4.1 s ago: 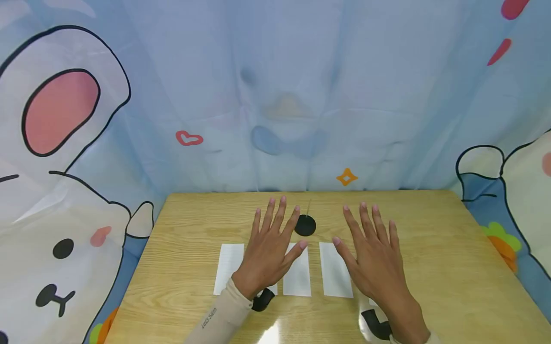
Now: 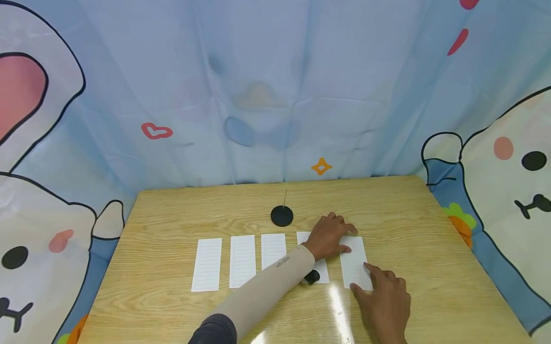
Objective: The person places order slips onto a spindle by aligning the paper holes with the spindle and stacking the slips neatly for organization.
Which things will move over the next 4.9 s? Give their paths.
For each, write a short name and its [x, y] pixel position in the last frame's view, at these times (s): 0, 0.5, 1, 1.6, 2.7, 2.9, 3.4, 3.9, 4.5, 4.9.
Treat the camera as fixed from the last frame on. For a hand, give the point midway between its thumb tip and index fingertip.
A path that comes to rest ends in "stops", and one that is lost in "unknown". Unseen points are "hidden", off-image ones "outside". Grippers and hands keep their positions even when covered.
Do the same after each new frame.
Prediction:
white lined paper slip: [355, 262] [355, 263] [355, 264] [355, 262] [354, 256] [353, 254] [349, 246] [340, 237] [329, 226] [320, 217]
left hand: [367, 239] [367, 241] [363, 242] [364, 243] [363, 238] [359, 237] [349, 233] [337, 229] [327, 221] [318, 214]
right hand: [372, 272] [372, 271] [371, 272] [370, 272] [369, 274] [372, 270] [380, 256] [375, 241] [367, 227] [358, 218]

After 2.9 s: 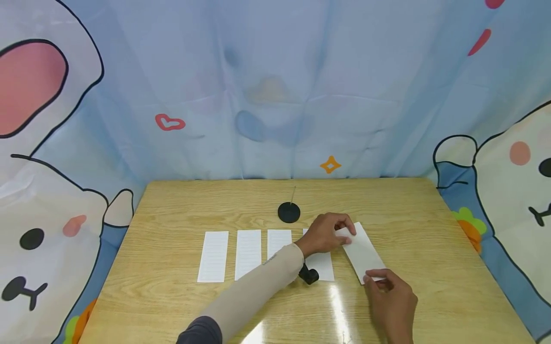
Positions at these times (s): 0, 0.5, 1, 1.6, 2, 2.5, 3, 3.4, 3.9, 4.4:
white lined paper slip: [362, 252] [360, 244] [351, 235] [342, 223] [334, 214] [328, 207] [322, 195] [319, 191] [313, 185] [311, 182]
left hand: [366, 237] [356, 233] [344, 228] [334, 219] [326, 212] [321, 205] [315, 195] [312, 190] [308, 186] [308, 181]
right hand: [378, 271] [386, 256] [382, 241] [374, 227] [366, 217] [360, 210] [354, 200] [351, 195] [346, 188] [344, 185]

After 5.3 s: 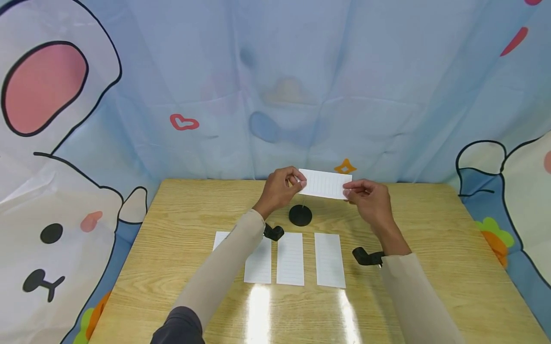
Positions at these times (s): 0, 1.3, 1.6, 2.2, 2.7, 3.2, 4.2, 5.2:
white lined paper slip: [323, 184] [320, 198] [318, 200] [316, 206] [315, 210] stops
left hand: [320, 182] [317, 196] [316, 198] [315, 204] [313, 207] [313, 208] [312, 208] [319, 211]
right hand: [356, 188] [351, 201] [350, 205] [348, 210] [345, 213] [344, 215] [346, 216] [350, 211]

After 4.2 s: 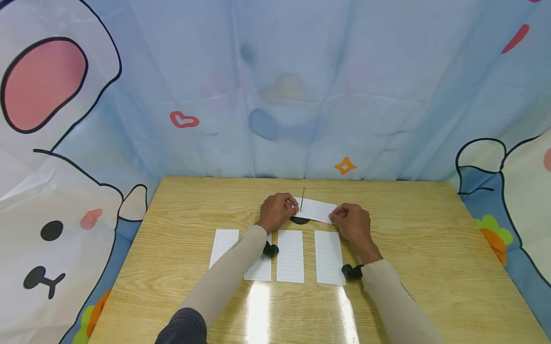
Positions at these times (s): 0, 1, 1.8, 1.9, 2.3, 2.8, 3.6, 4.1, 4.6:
left hand: [312, 206] [319, 209] [337, 222] [339, 224] [343, 228] [344, 233] [347, 236] [346, 238] [344, 240]
right hand: [346, 214] [350, 209] [353, 221] [352, 224] [351, 237] [350, 256] [348, 266] stops

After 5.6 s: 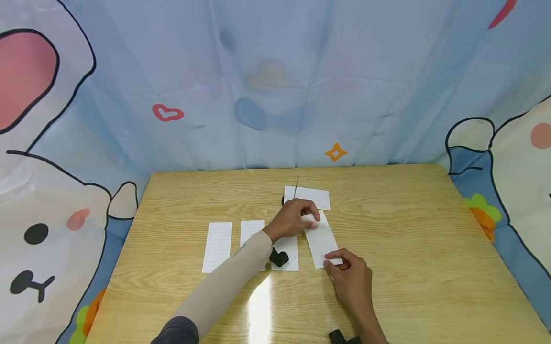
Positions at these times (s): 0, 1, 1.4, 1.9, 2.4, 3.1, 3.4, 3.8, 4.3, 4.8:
white lined paper slip: [322, 239] [329, 228] [326, 218] [323, 210] [320, 199] [317, 185] [315, 179] [313, 174] stops
left hand: [332, 222] [325, 216] [322, 212] [316, 208] [313, 198] [310, 183] [309, 178] [309, 173] stops
right hand: [339, 256] [361, 229] [360, 218] [356, 208] [353, 197] [350, 182] [348, 178] [347, 172] [347, 173] [343, 175]

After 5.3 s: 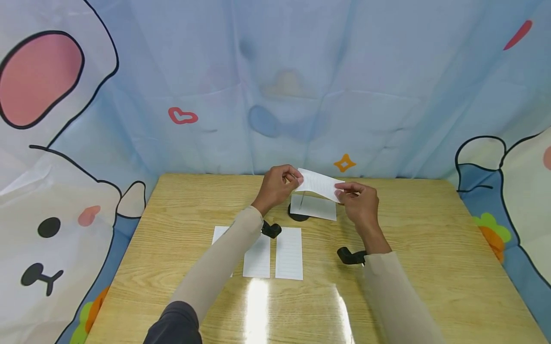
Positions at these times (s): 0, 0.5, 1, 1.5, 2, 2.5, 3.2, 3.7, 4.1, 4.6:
white lined paper slip: [319, 184] [318, 193] [317, 197] [315, 201] stops
left hand: [317, 180] [315, 188] [315, 193] [314, 196] [313, 199] [313, 200] [313, 200] [312, 199] [313, 204] [315, 216]
right hand: [349, 188] [348, 194] [346, 197] [345, 200] [344, 204] [344, 204] [345, 204] [346, 199] [341, 205] [326, 225]

